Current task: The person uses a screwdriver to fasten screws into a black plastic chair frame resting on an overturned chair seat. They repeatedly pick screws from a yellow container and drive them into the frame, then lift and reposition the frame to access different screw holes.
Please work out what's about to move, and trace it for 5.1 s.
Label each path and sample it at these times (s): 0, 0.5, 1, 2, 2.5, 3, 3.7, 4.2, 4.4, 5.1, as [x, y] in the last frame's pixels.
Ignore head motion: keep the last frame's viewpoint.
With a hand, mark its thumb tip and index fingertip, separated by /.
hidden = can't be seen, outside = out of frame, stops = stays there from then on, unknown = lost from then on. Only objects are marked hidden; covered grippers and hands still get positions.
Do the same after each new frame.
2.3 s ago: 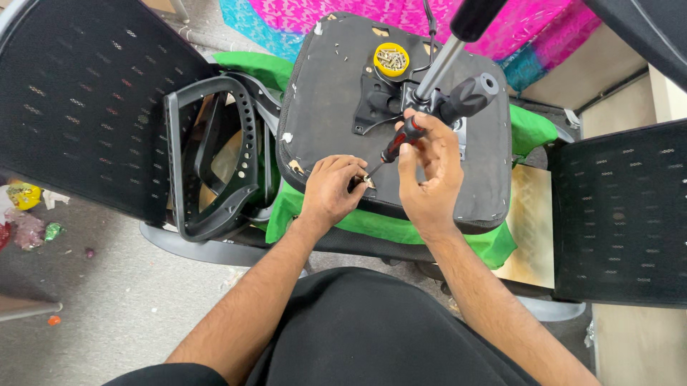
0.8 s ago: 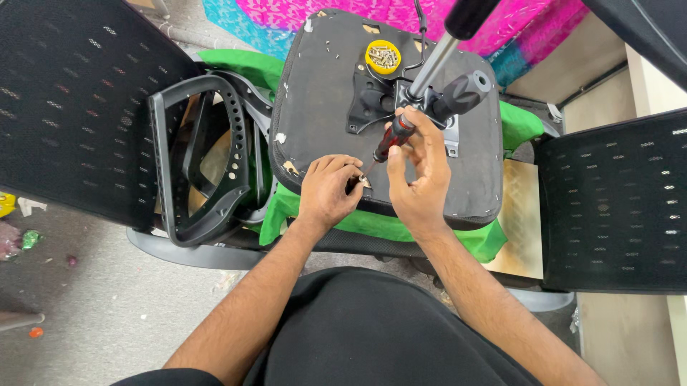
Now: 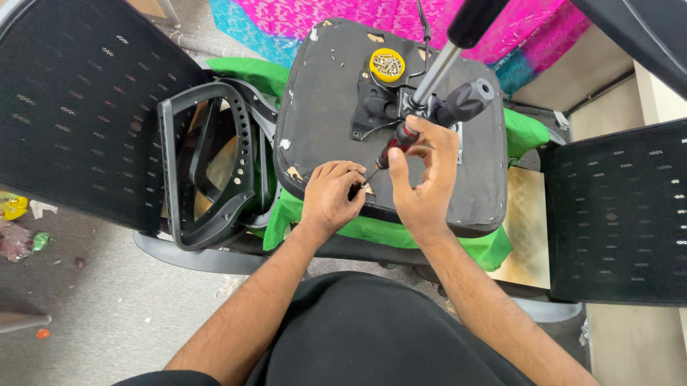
left hand: [360, 190]/[360, 184] [360, 192]/[358, 187] [360, 192]/[359, 187] [359, 193]/[359, 185] [361, 192]/[359, 185] [361, 192]/[359, 185] [368, 193]/[361, 182] [397, 182]/[389, 144] [400, 168]/[393, 137] [402, 162]/[386, 137]
right hand: [396, 150]/[412, 122] [394, 155]/[406, 123] [388, 152]/[403, 117] [394, 150]/[411, 120] [390, 150]/[404, 121] [383, 152]/[401, 123] [385, 153]/[401, 120] [388, 155]/[408, 122] [395, 155]/[426, 129] [403, 159]/[420, 128]

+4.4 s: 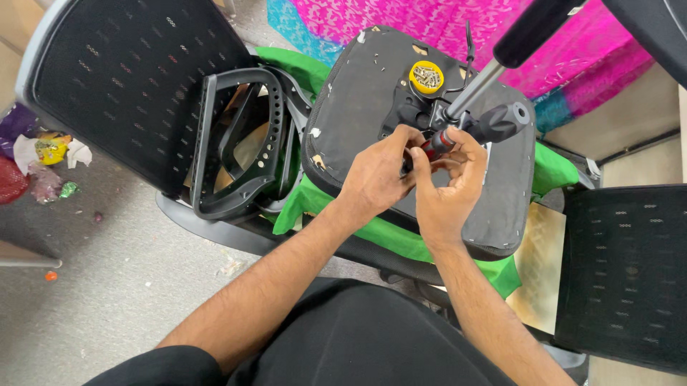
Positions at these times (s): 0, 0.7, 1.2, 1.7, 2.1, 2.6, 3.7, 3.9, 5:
red and black screwdriver: [423, 153] [420, 149] [418, 150] [424, 148] [423, 148] [423, 148] [422, 152] [422, 154] [430, 140]
left hand: [419, 170]/[417, 139] [422, 165]/[411, 138] [416, 168]/[419, 130] [416, 168]/[419, 136] [412, 172]/[421, 132] [408, 161]/[415, 132] [418, 172]/[408, 130] [417, 173]/[418, 142] [418, 158]/[425, 131]
right hand: [417, 156]/[451, 135] [423, 161]/[445, 132] [421, 160]/[441, 132] [428, 161]/[448, 136] [423, 162]/[441, 138] [428, 159]/[444, 137] [421, 166]/[445, 145] [419, 164]/[445, 145] [432, 153]/[453, 126]

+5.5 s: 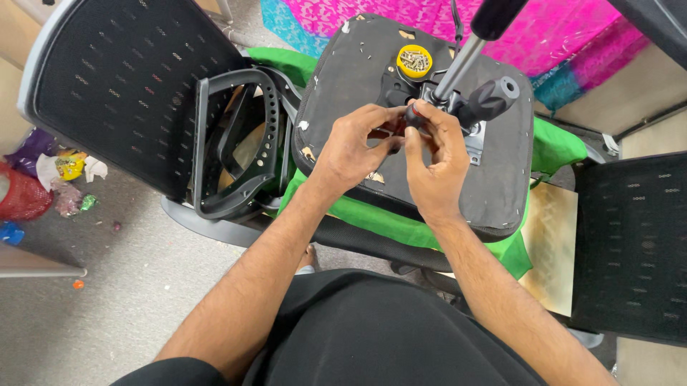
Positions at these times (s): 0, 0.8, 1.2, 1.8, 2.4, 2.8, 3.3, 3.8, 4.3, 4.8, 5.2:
red and black screwdriver: [406, 123] [408, 126] [403, 123] [403, 121] [400, 126] [399, 122] [397, 124] [400, 125] [393, 130] [399, 121] [402, 127]
left hand: [398, 141]/[407, 107] [402, 141]/[400, 114] [399, 142]/[402, 106] [399, 137]/[403, 104] [397, 136]/[391, 113] [395, 133]/[400, 101] [390, 137]/[400, 88] [395, 141]/[394, 105] [392, 145]/[390, 112] [398, 140]/[399, 103] [400, 141]/[407, 113]
right hand: [408, 134]/[421, 107] [397, 133]/[420, 107] [402, 133]/[419, 104] [397, 128]/[416, 100] [392, 127]/[411, 100] [405, 127]/[415, 96] [407, 132]/[416, 103] [406, 133]/[414, 106] [403, 136]/[408, 106] [405, 131]/[414, 107] [397, 128]/[415, 107]

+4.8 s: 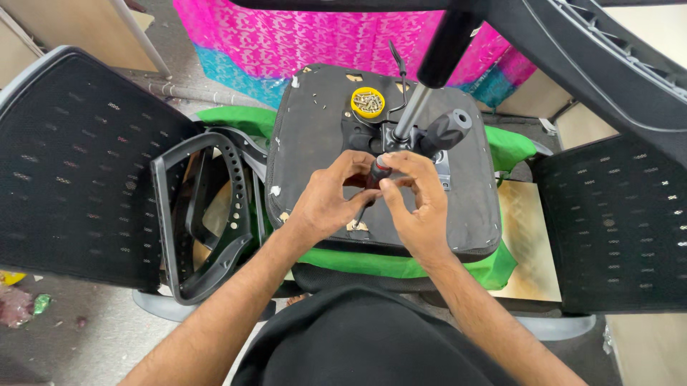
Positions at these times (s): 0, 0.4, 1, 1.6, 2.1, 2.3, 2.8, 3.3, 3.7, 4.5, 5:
left hand: [380, 194]/[373, 160] [381, 192]/[382, 164] [377, 193]/[378, 166] [373, 192]/[379, 167] [374, 199]/[374, 173] [375, 192]/[384, 168] [378, 190]/[379, 163] [367, 189]/[372, 134] [368, 186]/[371, 151] [372, 191]/[374, 136] [372, 180]/[370, 139]
right hand: [385, 185]/[389, 164] [376, 183]/[389, 161] [372, 184]/[389, 162] [380, 181]/[390, 158] [374, 195]/[389, 169] [389, 195]/[393, 166] [382, 192]/[403, 168] [384, 182]/[388, 157] [382, 184]/[385, 161] [380, 184]/[384, 160] [386, 185]/[393, 160]

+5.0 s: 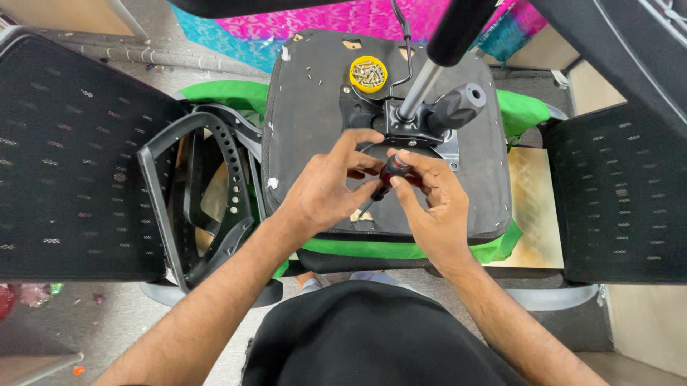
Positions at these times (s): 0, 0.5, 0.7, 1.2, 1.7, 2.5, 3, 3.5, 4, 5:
red and black screwdriver: [389, 176] [386, 183] [387, 184] [392, 188] [392, 190] [392, 190] [390, 189] [391, 191] [392, 193] [395, 197]
left hand: [381, 184]/[378, 138] [385, 197]/[390, 168] [378, 194]/[376, 152] [376, 206]/[381, 139] [391, 210]/[389, 170] [385, 203]/[393, 174] [379, 200]/[383, 160] [383, 198]/[382, 169] [381, 213]/[381, 177] [388, 213]/[391, 179]
right hand: [395, 186]/[403, 159] [396, 194]/[408, 170] [391, 191]/[408, 169] [393, 197]/[409, 175] [389, 201]/[408, 174] [403, 204]/[413, 180] [395, 198]/[407, 174] [391, 197]/[407, 174] [390, 202]/[410, 178] [388, 207]/[416, 188]

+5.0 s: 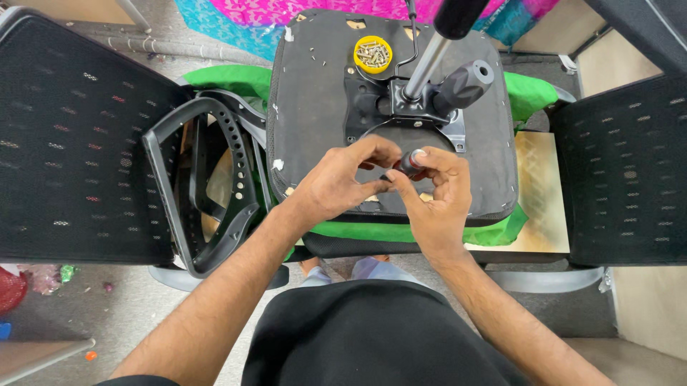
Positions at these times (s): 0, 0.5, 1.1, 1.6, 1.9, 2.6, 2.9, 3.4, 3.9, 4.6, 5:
red and black screwdriver: [400, 169] [403, 167] [401, 167] [399, 171] [399, 165] [398, 162] [394, 167] [388, 176] [386, 182] [392, 176] [385, 183]
left hand: [394, 186]/[397, 151] [391, 184]/[399, 159] [395, 184]/[396, 164] [388, 179]/[400, 159] [392, 182]/[394, 165] [381, 179]/[391, 167] [373, 186]/[378, 181] [361, 190]/[369, 184] [362, 202]/[365, 190] stops
right hand: [393, 181]/[422, 160] [399, 179]/[420, 157] [393, 175]/[417, 156] [394, 179]/[418, 157] [395, 172]/[414, 152] [394, 167]/[415, 143] [393, 162]/[409, 145] [392, 182]/[395, 172] [389, 176]/[407, 189] [394, 185]/[389, 171] [387, 183]/[403, 190]

